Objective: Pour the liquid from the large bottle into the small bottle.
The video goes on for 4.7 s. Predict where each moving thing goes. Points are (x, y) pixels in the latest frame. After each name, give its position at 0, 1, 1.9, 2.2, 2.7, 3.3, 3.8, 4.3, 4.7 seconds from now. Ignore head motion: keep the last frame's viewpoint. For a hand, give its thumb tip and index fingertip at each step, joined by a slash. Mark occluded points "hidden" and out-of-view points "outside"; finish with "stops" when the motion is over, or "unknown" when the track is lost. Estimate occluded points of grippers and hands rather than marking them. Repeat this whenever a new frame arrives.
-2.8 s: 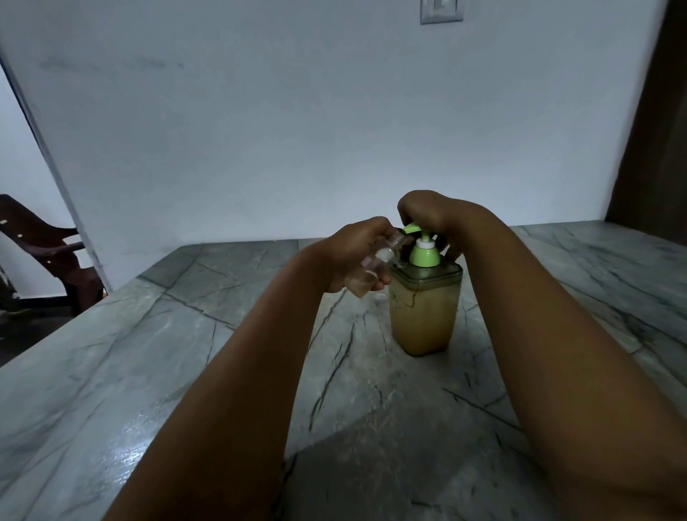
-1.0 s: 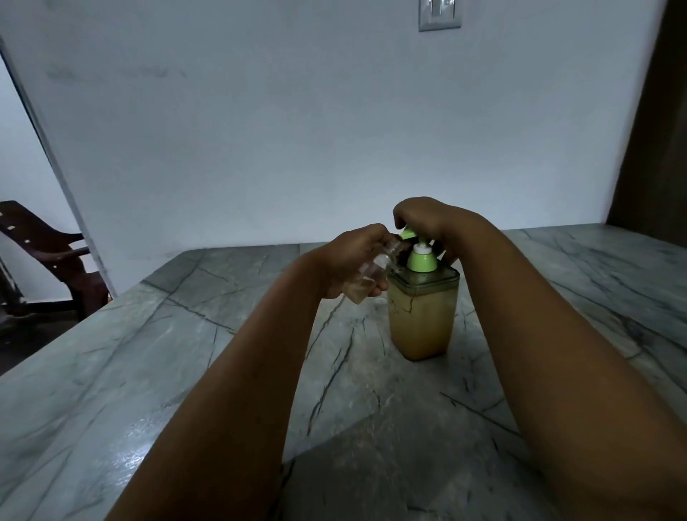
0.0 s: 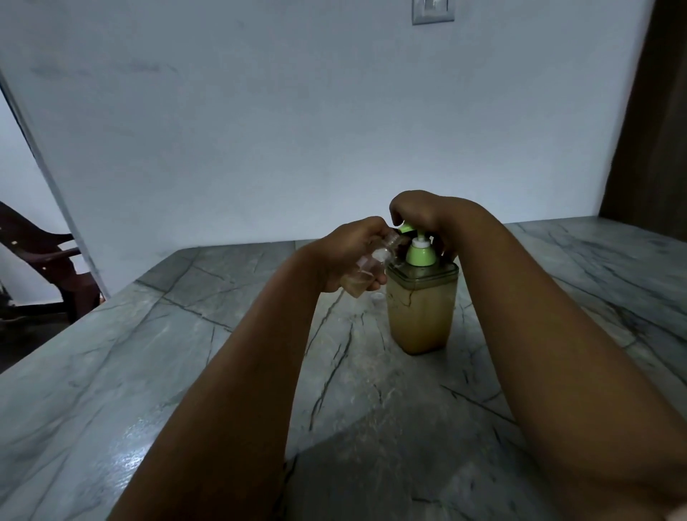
right hand: (403, 219)/(407, 227) (411, 222)/(411, 229) (404, 223)/(407, 234) (401, 230)/(401, 242) (412, 224)/(417, 232) (407, 219)/(408, 227) stops

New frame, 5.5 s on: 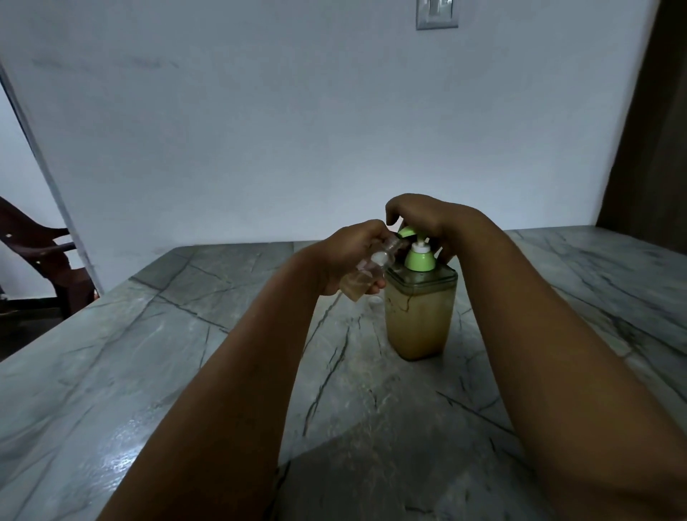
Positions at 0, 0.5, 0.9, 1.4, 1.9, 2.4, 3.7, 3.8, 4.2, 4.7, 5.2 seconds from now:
right hand: (392, 222)/(400, 233) (407, 229)/(411, 231) (402, 231)/(403, 245) (411, 230)/(414, 233) (401, 228)/(402, 239) (400, 221)/(404, 233) (405, 232)/(405, 240) (405, 231)/(405, 236) (400, 233)/(400, 242) stops

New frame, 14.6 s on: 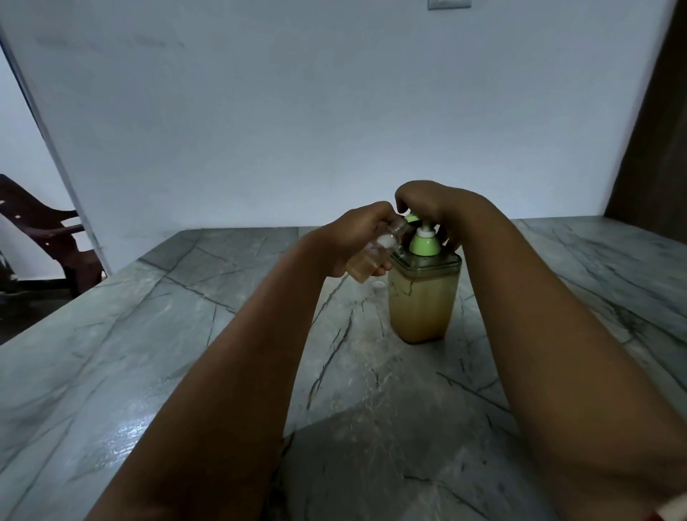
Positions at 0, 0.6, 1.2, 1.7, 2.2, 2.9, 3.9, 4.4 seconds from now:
right hand: (407, 208)/(411, 221) (408, 204)/(412, 215) (414, 196)/(413, 210) (422, 210)/(421, 217) (425, 217)/(420, 214) (419, 207)/(417, 212) (409, 215)/(410, 230) (413, 212)/(417, 220)

